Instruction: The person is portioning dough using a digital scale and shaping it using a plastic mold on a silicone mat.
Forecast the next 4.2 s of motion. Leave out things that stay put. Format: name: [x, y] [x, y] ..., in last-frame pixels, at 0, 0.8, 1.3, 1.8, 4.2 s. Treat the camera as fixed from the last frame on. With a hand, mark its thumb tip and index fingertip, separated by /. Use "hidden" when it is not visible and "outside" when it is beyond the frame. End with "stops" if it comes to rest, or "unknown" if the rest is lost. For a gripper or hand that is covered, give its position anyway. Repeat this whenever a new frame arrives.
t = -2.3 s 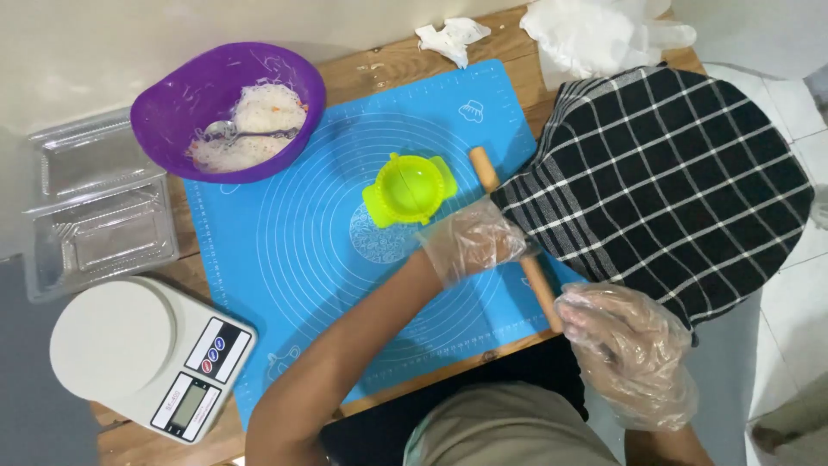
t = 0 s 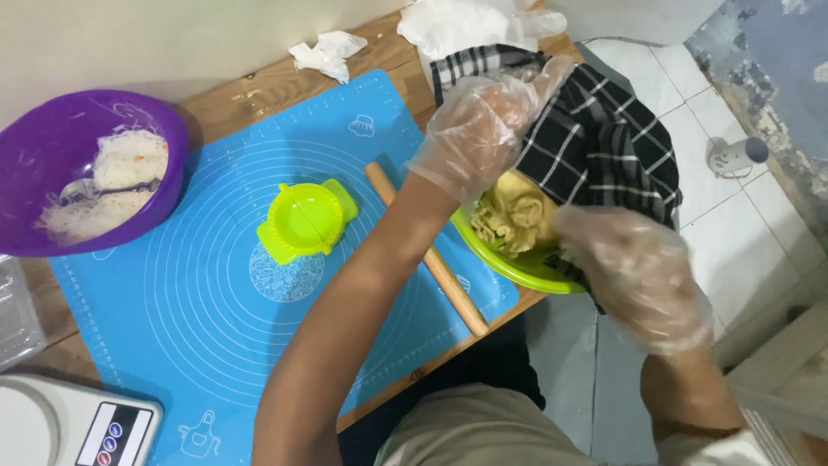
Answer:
black checkered cloth: [589, 142] [588, 136] [578, 121] [580, 133] [607, 139]
left hand: [511, 114]/[556, 59] [508, 123]/[512, 105] [468, 96]/[482, 87] [453, 101]/[477, 77] [518, 81]/[518, 91]
right hand: [645, 257]/[605, 235] [507, 188]/[504, 186] [575, 182]/[553, 173] [546, 221]/[540, 223] [536, 191]/[533, 205]

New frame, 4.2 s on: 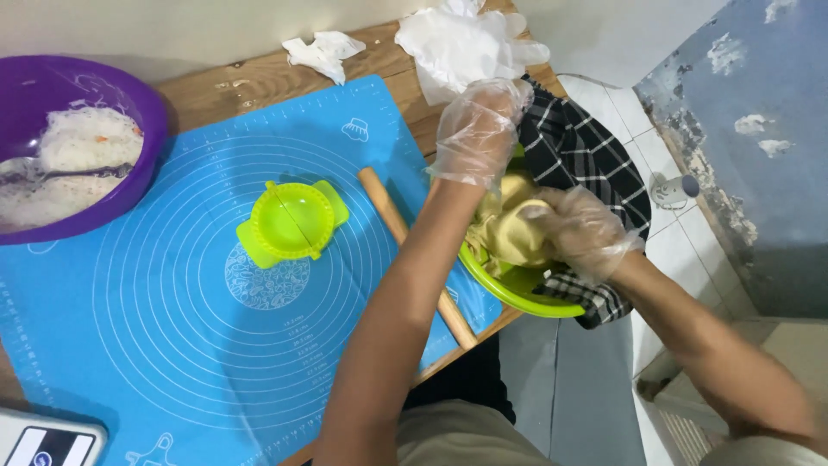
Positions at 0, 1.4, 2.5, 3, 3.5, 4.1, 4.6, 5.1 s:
black checkered cloth: [582, 162] [569, 143] stops
large lump of dough: [510, 225] [504, 187] [501, 188] [490, 193] hidden hidden hidden hidden
dough portion: hidden [553, 204] [559, 242] [554, 229] [324, 356] outside outside outside
left hand: [505, 99]/[503, 109] [521, 211]/[516, 235] [533, 269]/[521, 230] [504, 223]/[496, 254] [282, 372]/[286, 361] outside outside outside
right hand: [522, 204]/[518, 218] [538, 207]/[529, 204] [556, 238]/[546, 236] [552, 254]/[545, 212] [333, 387]/[302, 370] outside outside outside

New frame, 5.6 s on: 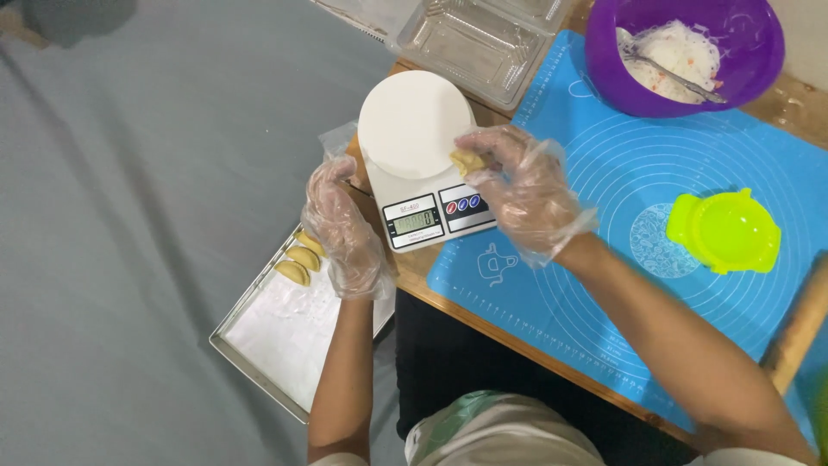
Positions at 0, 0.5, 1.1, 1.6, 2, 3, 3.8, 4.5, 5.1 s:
dough portion: [466, 162] [424, 140] stops
small scrap of dough: hidden hidden hidden hidden hidden hidden outside outside [636, 347]
left hand: [326, 195]/[349, 171] [328, 194]/[349, 173] [350, 251]/[376, 219] [435, 294]/[452, 256] [571, 306]/[577, 305] outside outside outside [582, 310]/[605, 305]
right hand: [475, 173]/[457, 148] [442, 138]/[429, 114] [520, 227]/[505, 204] [544, 300]/[531, 276] [581, 340]/[574, 309] outside outside outside [637, 359]/[638, 332]

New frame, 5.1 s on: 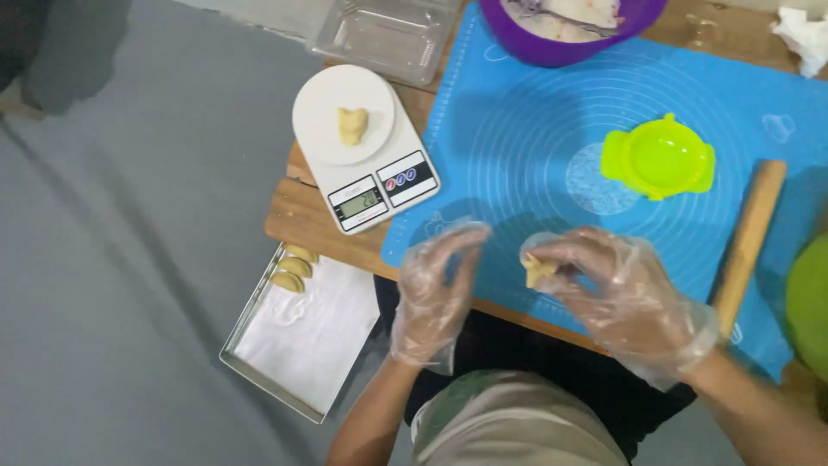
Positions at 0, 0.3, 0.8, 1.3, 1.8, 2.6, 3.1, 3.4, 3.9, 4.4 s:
small scrap of dough: [537, 269] [375, 164] [331, 113] [325, 106] stops
left hand: [477, 244]/[486, 232] [308, 228]/[297, 217] [266, 216]/[263, 204] [273, 207]/[265, 195] [267, 212]/[262, 201] [262, 220]/[255, 212] [526, 242]/[541, 223] outside outside outside
right hand: [538, 279]/[532, 253] [373, 178]/[362, 164] [351, 101]/[317, 94] [347, 112]/[328, 93] [352, 112]/[338, 103] [363, 132]/[345, 110] [532, 285]/[516, 258] outside outside outside

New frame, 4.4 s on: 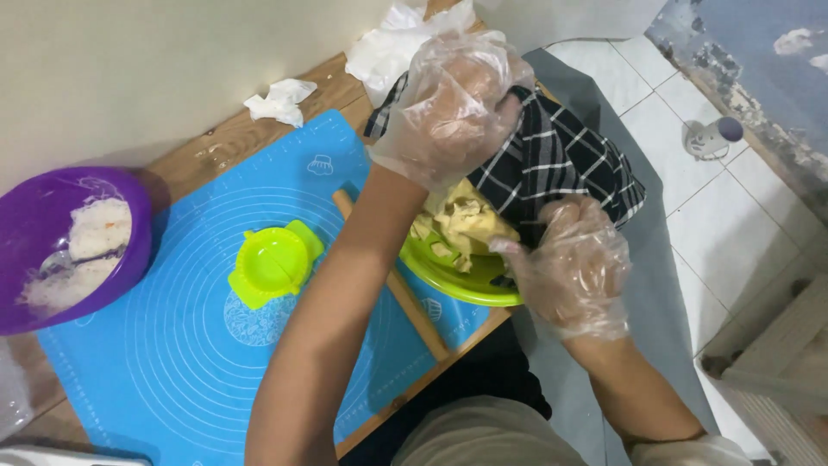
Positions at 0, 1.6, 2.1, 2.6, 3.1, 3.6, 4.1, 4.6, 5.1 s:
black checkered cloth: [550, 155] [487, 210] [500, 195] [464, 209] stops
dough portion: outside outside outside outside outside outside outside outside [144, 327]
left hand: [517, 93]/[520, 60] [324, 250]/[314, 245] [359, 230]/[362, 249] [288, 430]/[284, 414] outside outside outside outside [151, 331]/[134, 317]
right hand: [489, 237]/[550, 216] [583, 411]/[524, 378] [487, 395]/[470, 365] [348, 448]/[332, 430] outside outside outside [210, 400]/[173, 391] [150, 337]/[127, 308]

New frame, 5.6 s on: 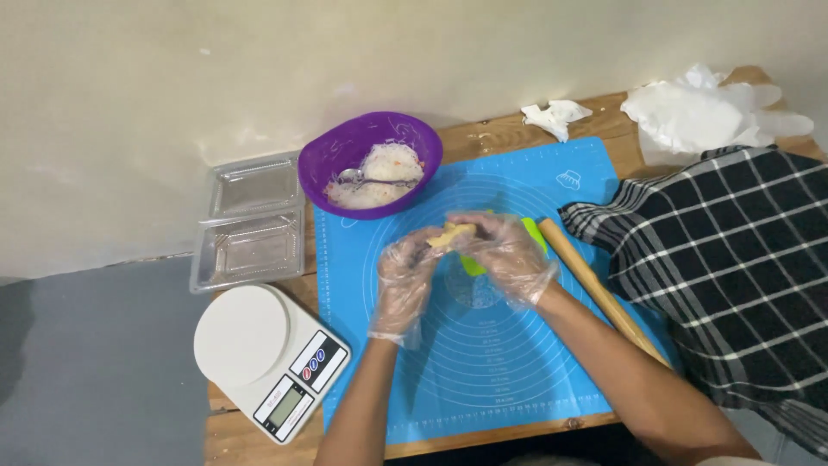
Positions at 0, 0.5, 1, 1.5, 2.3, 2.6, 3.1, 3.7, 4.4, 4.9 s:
dough portion: [450, 237] [466, 244] [467, 264] [446, 247] [471, 248] [473, 257] [464, 255] [468, 256] stops
left hand: [442, 248]/[437, 231] [461, 257]/[457, 232] [470, 271]/[465, 238] [454, 254]/[447, 226] [475, 259]/[467, 233] [472, 256]/[474, 229] [464, 257]/[457, 233] [468, 264]/[466, 245] [476, 277]/[469, 234] [472, 270]/[469, 230]
right hand: [448, 239]/[450, 216] [469, 236]/[461, 228] [482, 238]/[481, 250] [457, 234]/[450, 219] [469, 245]/[470, 235] [480, 249]/[473, 243] [468, 249]/[464, 236] [475, 245]/[471, 240] [476, 245]/[479, 236] [463, 256]/[469, 238]

